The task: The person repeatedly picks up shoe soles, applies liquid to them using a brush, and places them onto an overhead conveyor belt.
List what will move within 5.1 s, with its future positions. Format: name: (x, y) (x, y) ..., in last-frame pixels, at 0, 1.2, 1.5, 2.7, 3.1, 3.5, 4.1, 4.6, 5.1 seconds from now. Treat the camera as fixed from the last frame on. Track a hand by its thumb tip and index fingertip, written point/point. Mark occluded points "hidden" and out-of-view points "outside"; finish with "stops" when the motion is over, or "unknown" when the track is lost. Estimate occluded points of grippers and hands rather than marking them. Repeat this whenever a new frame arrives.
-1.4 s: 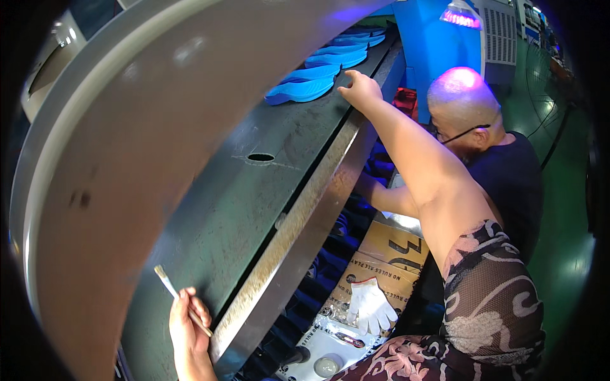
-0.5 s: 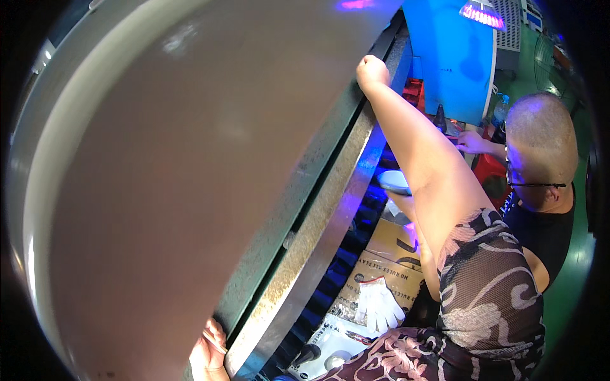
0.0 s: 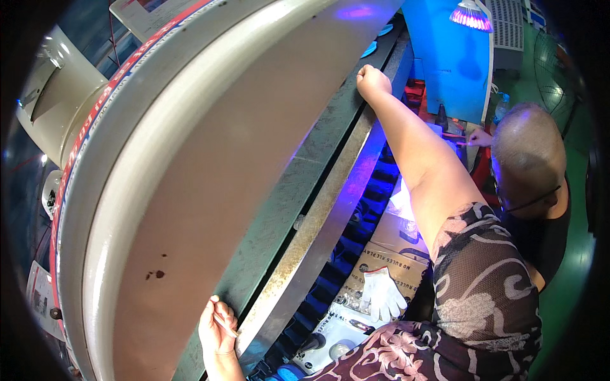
wooden-handled brush: (225, 324) (226, 329) (226, 331) (196, 308) outside outside (368, 355) (362, 349) outside
blue shoe sole: hidden hidden hidden (306, 378) (306, 378) (306, 378) (306, 377) outside outside
left hand: (207, 301)/(215, 299) (206, 308)/(216, 306) (210, 311)/(221, 310) (185, 298)/(202, 301) outside outside outside outside outside
right hand: (357, 75)/(362, 75) (345, 62)/(350, 65) (335, 62)/(343, 73) (390, 363)/(392, 362) (389, 375)/(384, 367) outside (361, 353)/(361, 354) (354, 347)/(355, 348) outside

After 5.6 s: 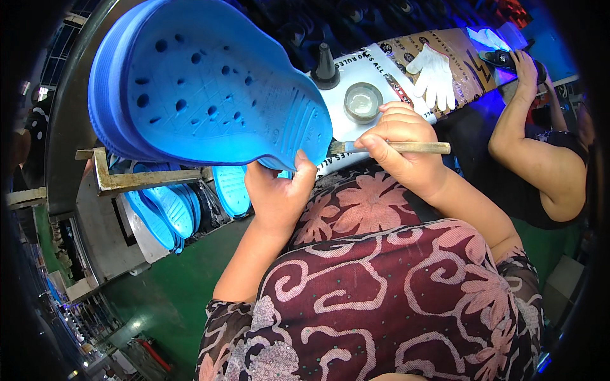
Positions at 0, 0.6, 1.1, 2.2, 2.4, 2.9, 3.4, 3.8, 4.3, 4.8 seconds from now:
wooden-handled brush: (391, 147) (393, 142) (392, 153) (447, 127) (450, 131) (473, 138) (433, 133) (439, 103) (377, 99) (403, 94)
blue shoe sole: (210, 90) (213, 93) (208, 104) (201, 64) (305, 45) hidden hidden hidden hidden hidden
blue shoe sole: (232, 189) (232, 189) (232, 189) hidden hidden hidden (226, 164) (228, 159) (248, 162) (249, 147)
left hand: (302, 153)/(273, 131) (301, 157)/(268, 134) (308, 159)/(297, 146) (284, 142)/(253, 104) (314, 160)/(297, 102) unknown
right hand: (364, 144)/(368, 147) (364, 138)/(369, 138) (360, 152)/(367, 151) (434, 106)/(419, 122) (443, 111)/(428, 128) (472, 121)/(460, 135) (428, 116)/(417, 132) (427, 87)/(417, 99) (365, 94)/(372, 98) (391, 82)/(387, 96)

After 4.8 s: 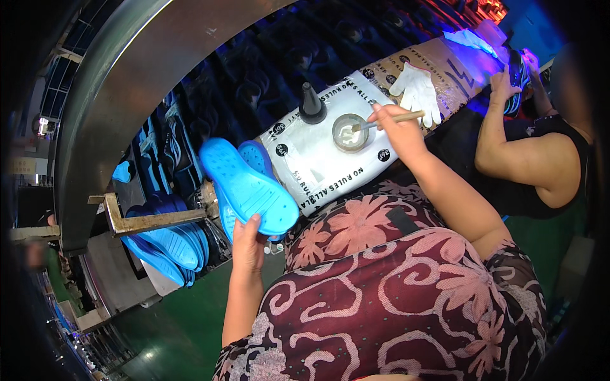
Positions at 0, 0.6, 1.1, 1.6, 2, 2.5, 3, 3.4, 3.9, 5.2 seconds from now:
wooden-handled brush: (386, 121) (380, 175) (378, 168) (374, 177) (369, 182) (413, 180) (424, 145) (443, 152) (438, 150) (409, 152)
blue shoe sole: (248, 187) (231, 130) (226, 134) (226, 141) (223, 152) (284, 175) (228, 132) outside hidden hidden
blue shoe sole: (255, 158) (255, 158) (255, 158) (255, 158) (255, 158) (255, 158) (255, 158) (255, 158) (255, 158) (259, 181)
left hand: (259, 213)/(255, 200) (296, 191)/(277, 176) (294, 196)/(282, 186) (295, 199)/(287, 186) (299, 198)/(288, 180) (296, 199)/(284, 186) (272, 202)/(252, 161) outside (317, 114)/(314, 104) (273, 206)/(277, 195)
right hand: (373, 111)/(371, 124) (353, 170)/(357, 176) (349, 164)/(353, 172) (344, 176)/(349, 179) (340, 180)/(349, 182) (341, 182)/(348, 184) (408, 132)/(398, 149) (441, 136)/(430, 150) (434, 135)/(423, 149) (399, 133)/(391, 153)

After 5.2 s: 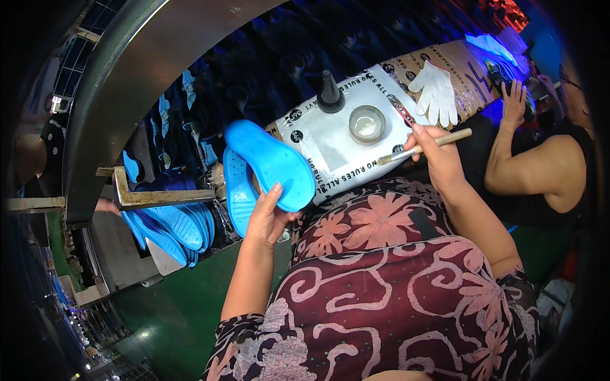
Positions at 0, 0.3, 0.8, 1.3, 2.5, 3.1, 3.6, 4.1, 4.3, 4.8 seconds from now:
wooden-handled brush: (424, 147) (411, 156) (396, 170) (400, 170) (413, 165) (472, 158) (467, 153) (421, 154) (426, 157) (422, 143)
blue shoe sole: (272, 164) (243, 123) (234, 114) (229, 120) (213, 190) (445, 25) hidden hidden hidden hidden
blue shoe sole: (238, 192) (238, 192) (238, 192) (238, 192) hidden hidden hidden (238, 185) (245, 184) (248, 163)
left hand: (283, 191)/(288, 181) (304, 171)/(288, 156) (318, 174)/(309, 161) (323, 176)/(316, 164) (323, 165)/(319, 154) (510, 34)/(481, 22) (411, 33)/(400, 16) (237, 209)/(227, 206) (242, 206)/(231, 204) (273, 188)/(274, 181)
right hand: (416, 127)/(406, 147) (383, 146)/(384, 157) (368, 163)/(375, 165) (369, 167)/(376, 167) (386, 152)/(393, 159) (456, 140)/(451, 151) (461, 139)/(453, 150) (412, 140)/(406, 156) (413, 146)/(408, 158) (409, 126)/(402, 145)

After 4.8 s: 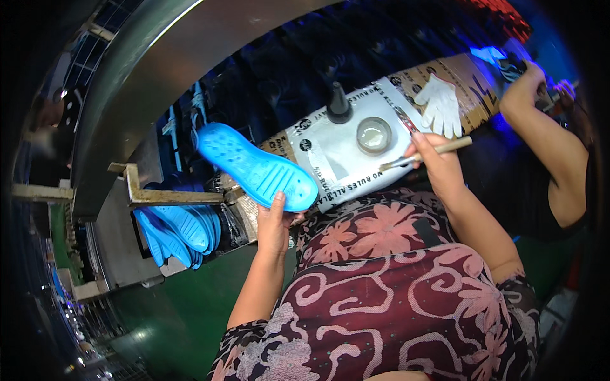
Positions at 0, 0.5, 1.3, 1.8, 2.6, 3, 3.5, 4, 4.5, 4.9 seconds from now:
wooden-handled brush: (426, 153) (397, 176) (403, 184) (399, 187) (400, 182) (444, 157) (471, 165) (467, 166) (415, 141) (312, 132)
blue shoe sole: (257, 169) (268, 122) (265, 116) (253, 135) (243, 147) (251, 83) hidden hidden hidden hidden
left hand: (282, 193)/(283, 186) (324, 186)/(318, 173) (326, 189)/(322, 177) (334, 185)/(331, 170) (333, 186)/(330, 168) (319, 165)/(303, 136) outside (371, 121)/(369, 108) (209, 245)/(207, 243) (168, 255)/(159, 261)
right hand: (414, 137)/(407, 155) (372, 167)/(377, 178) (375, 181)/(385, 181) (372, 182)/(381, 183) (377, 173)/(385, 178) (427, 140)/(424, 155) (466, 148)/(456, 159) (462, 151)/(451, 163) (402, 132)/(397, 147) (293, 136)/(301, 137)

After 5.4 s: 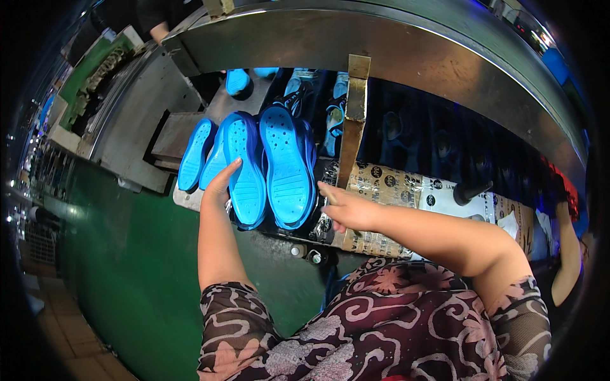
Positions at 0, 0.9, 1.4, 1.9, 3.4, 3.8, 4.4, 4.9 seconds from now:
wooden-handled brush: (330, 199) (368, 234) (383, 232) (423, 237) (502, 238) (496, 236) (494, 232) (504, 234)
stack of blue shoe soles: (244, 171) (306, 267) (330, 270) (373, 235) (409, 202) stops
stack of blue shoe soles: (290, 169) (342, 229) (355, 234) (410, 225) (417, 214) stops
blue shoe sole: (288, 167) (342, 232) (357, 234) (412, 225) (377, 207) (390, 215) (415, 220) (428, 217)
left hand: (239, 159)/(244, 162) (316, 282)/(310, 271) (333, 285)/(324, 274) (361, 247)/(351, 225) (359, 254)/(351, 246) (379, 253)/(370, 239) (409, 252)/(399, 239) (425, 254)/(414, 237)
right hand: (323, 208)/(322, 183) (370, 245)/(362, 219) (388, 248)/(375, 226) (422, 254)/(423, 230) (515, 229)/(499, 232) (498, 227)/(490, 232) (492, 224)/(487, 227) (505, 224)/(496, 227)

